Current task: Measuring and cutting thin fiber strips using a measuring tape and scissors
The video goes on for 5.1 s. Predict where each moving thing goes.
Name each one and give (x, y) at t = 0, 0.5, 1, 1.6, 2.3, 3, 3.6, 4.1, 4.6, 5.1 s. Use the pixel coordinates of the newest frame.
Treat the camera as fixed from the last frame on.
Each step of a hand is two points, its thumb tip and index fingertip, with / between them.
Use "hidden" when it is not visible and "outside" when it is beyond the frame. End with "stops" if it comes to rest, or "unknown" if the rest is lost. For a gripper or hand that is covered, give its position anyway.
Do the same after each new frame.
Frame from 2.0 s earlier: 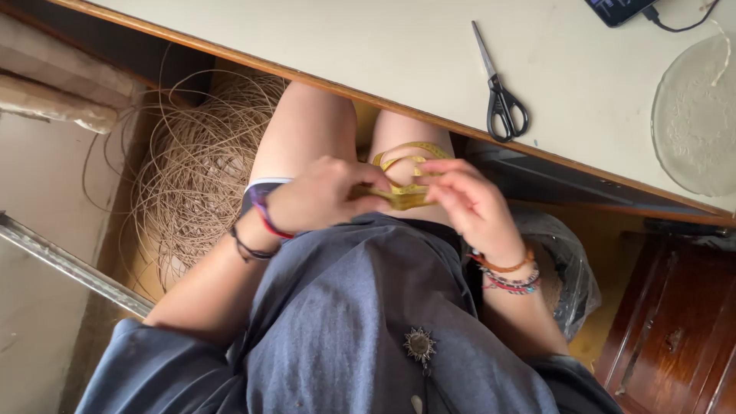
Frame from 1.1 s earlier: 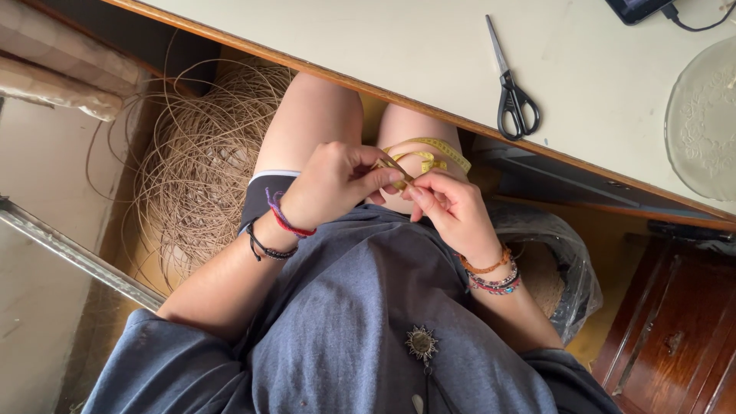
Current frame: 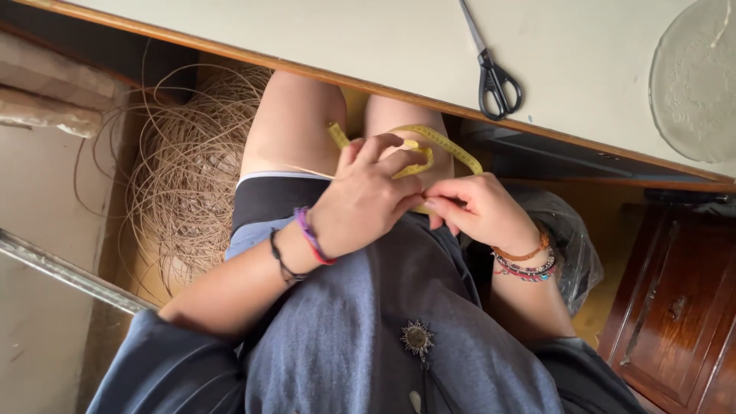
yellow measuring tape: (420, 155) (386, 183) (386, 174) (393, 192) (401, 182) (405, 188) (351, 172) (412, 193) (393, 187) (370, 161)
long thin tan fiber strip: (422, 197) (376, 176) (428, 196) (408, 193) (408, 180) (419, 187) (447, 196) (430, 189) (409, 183) (416, 189)
left hand: (424, 196)/(430, 180) (294, 156)/(281, 182) (425, 204)/(426, 197) (349, 185)/(345, 181) (322, 160)/(319, 166) (362, 184)/(354, 174) (447, 204)/(439, 196) (388, 191)/(380, 190) (367, 181)/(361, 180) (395, 204)/(389, 193)
right hand: (425, 203)/(435, 223) (471, 196)/(462, 196) (440, 199)/(434, 200) (478, 221)/(460, 193) (507, 205)/(496, 213) (499, 200)/(498, 217) (455, 204)/(463, 222) (485, 199)/(481, 211) (458, 191)/(452, 203) (446, 195)/(437, 196)

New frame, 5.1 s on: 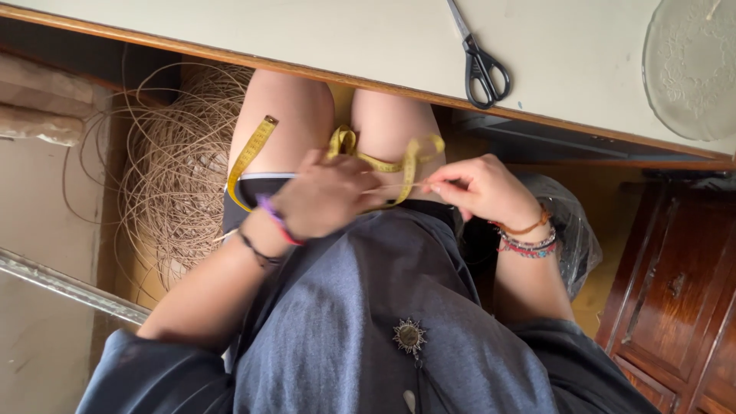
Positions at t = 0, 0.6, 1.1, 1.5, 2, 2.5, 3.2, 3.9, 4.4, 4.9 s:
yellow measuring tape: (357, 159) (355, 175) stops
long thin tan fiber strip: (406, 185) (425, 158) (412, 169) (396, 165) (417, 196) (408, 171) (413, 192) (405, 179) (394, 175) (360, 140)
left hand: (384, 201)/(378, 190) (422, 157)/(431, 163) (428, 177)/(424, 155) (383, 145)/(378, 147) (431, 219)/(434, 148) (324, 186)/(335, 165) (405, 199)/(403, 194) (375, 188)/(379, 182) (355, 177)/(360, 178) (260, 121)/(283, 82)
right hand: (436, 190)/(427, 190) (433, 154)/(421, 166) (415, 173)/(415, 191) (415, 183)/(403, 176) (434, 198)/(426, 201) (496, 190)/(482, 191) (422, 190)/(418, 189) (427, 179)/(425, 179) (434, 177)/(427, 185) (436, 155)/(427, 161)

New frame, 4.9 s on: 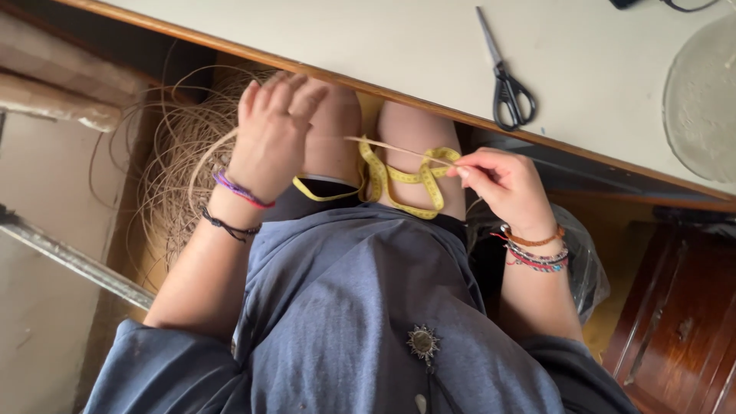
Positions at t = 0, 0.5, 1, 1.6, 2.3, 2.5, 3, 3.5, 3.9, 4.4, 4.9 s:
yellow measuring tape: (378, 176) (378, 176) (421, 178) (429, 190) (425, 185) (424, 182) (422, 177) (418, 179) (411, 168) (438, 185) (412, 178)
long thin tan fiber strip: (391, 146) (381, 125) (376, 152) (392, 142) (384, 149) (386, 150) (389, 156) (395, 154) (395, 151) (440, 188) (413, 175)
left hand: (299, 119)/(325, 85) (306, 180)/(313, 172) (432, 209)/(419, 198) (429, 215)/(421, 215) (411, 194)/(407, 175) (421, 191)/(413, 179) (418, 179)/(417, 179) (404, 157)/(404, 166) (313, 112)/(313, 126) (440, 190)/(434, 177) (368, 167)/(361, 160)
right hand: (462, 168)/(452, 172) (456, 157)/(449, 152) (432, 181)/(426, 174) (459, 174)/(452, 167) (434, 175)/(428, 166) (430, 172)/(424, 165) (426, 169)/(412, 161) (435, 180)/(428, 168) (484, 195)/(475, 193) (446, 193)/(441, 191) (469, 192)/(461, 193)

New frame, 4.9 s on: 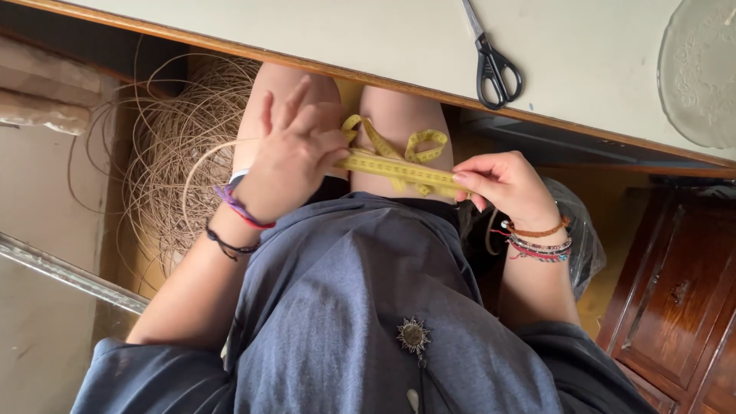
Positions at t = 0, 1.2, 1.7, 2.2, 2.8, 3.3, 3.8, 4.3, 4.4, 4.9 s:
yellow measuring tape: (397, 167) (397, 170) (396, 168) (389, 150) stops
black-handled scissors: (488, 56) (488, 56) (488, 56) (488, 56) (500, 41) (484, 68) (437, 180) (409, 175) (408, 184) (440, 123)
long thin tan fiber strip: (397, 163) (401, 170) (399, 168) (404, 169) (394, 135) (395, 116) (383, 116) (394, 151) (390, 168) (384, 140)
left hand: (349, 158)/(341, 150) (386, 169)/(374, 167) (379, 166)/(367, 162) (409, 170)/(393, 171) (385, 142)/(384, 141) (385, 122)/(386, 123) (373, 126)/(375, 125) (391, 161)/(389, 180) (392, 175)/(382, 202) (384, 153)/(385, 168)
right hand: (456, 178)/(449, 179) (429, 182)/(420, 176) (423, 179)/(417, 174) (411, 171)/(411, 173) (502, 81)/(507, 45) (481, 118)/(500, 73) (434, 223)/(424, 188) (397, 207)/(401, 200) (400, 217)/(401, 211) (443, 175)/(449, 114)

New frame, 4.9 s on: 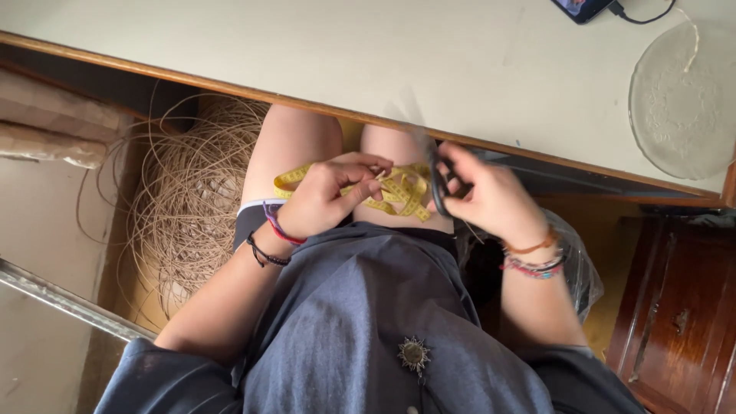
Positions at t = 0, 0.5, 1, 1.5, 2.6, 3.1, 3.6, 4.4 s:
black-handled scissors: (431, 158) (439, 102) stops
long thin tan fiber strip: (381, 174) (397, 159) (407, 161) (392, 177) (424, 184) (445, 217) (415, 204) (442, 228)
left hand: (381, 185)/(382, 198) (402, 169)/(410, 180) (394, 151)/(401, 171) (402, 171)/(398, 181) (313, 185)/(326, 178) (428, 225)/(428, 220) (337, 175)/(364, 130) (453, 247)/(459, 177)
right hand: (436, 205)/(440, 150) (455, 118)/(450, 106) (406, 171)/(396, 178) (397, 198)/(403, 225) (509, 206)/(496, 211) (455, 218)/(452, 222) (471, 213)/(466, 218) (446, 223)/(449, 227)

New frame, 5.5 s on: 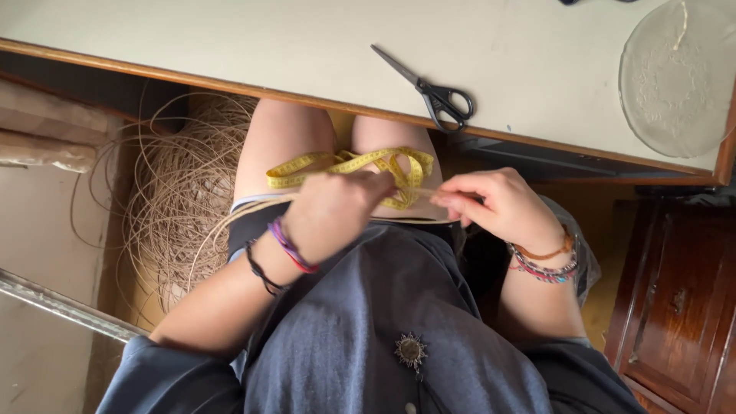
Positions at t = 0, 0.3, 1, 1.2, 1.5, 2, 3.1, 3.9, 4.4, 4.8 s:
black-handled scissors: (429, 91) (429, 91) (429, 91) (429, 91) (429, 91) (429, 91) (429, 91) (426, 94) (456, 204) (431, 206)
long thin tan fiber strip: (414, 191) (402, 182) (418, 198) (400, 166) (422, 214) (404, 173) (421, 196) (381, 175) (380, 166) (404, 190)
left hand: (384, 193)/(385, 189) (357, 179)/(360, 182) (376, 203)/(380, 213) (274, 164)/(291, 162) (442, 249)/(440, 165) (282, 175)/(286, 182) (400, 201)/(400, 202) (376, 177)/(369, 182) (371, 176)/(370, 188) (390, 201)/(383, 210)
right hand: (444, 202)/(436, 200) (448, 191)/(437, 190) (456, 201)/(449, 203) (522, 185)/(510, 188) (435, 209)/(437, 210) (494, 185)/(487, 189) (438, 193)/(436, 196) (445, 127)/(445, 85) (451, 239)/(445, 202) (420, 249)/(413, 212)

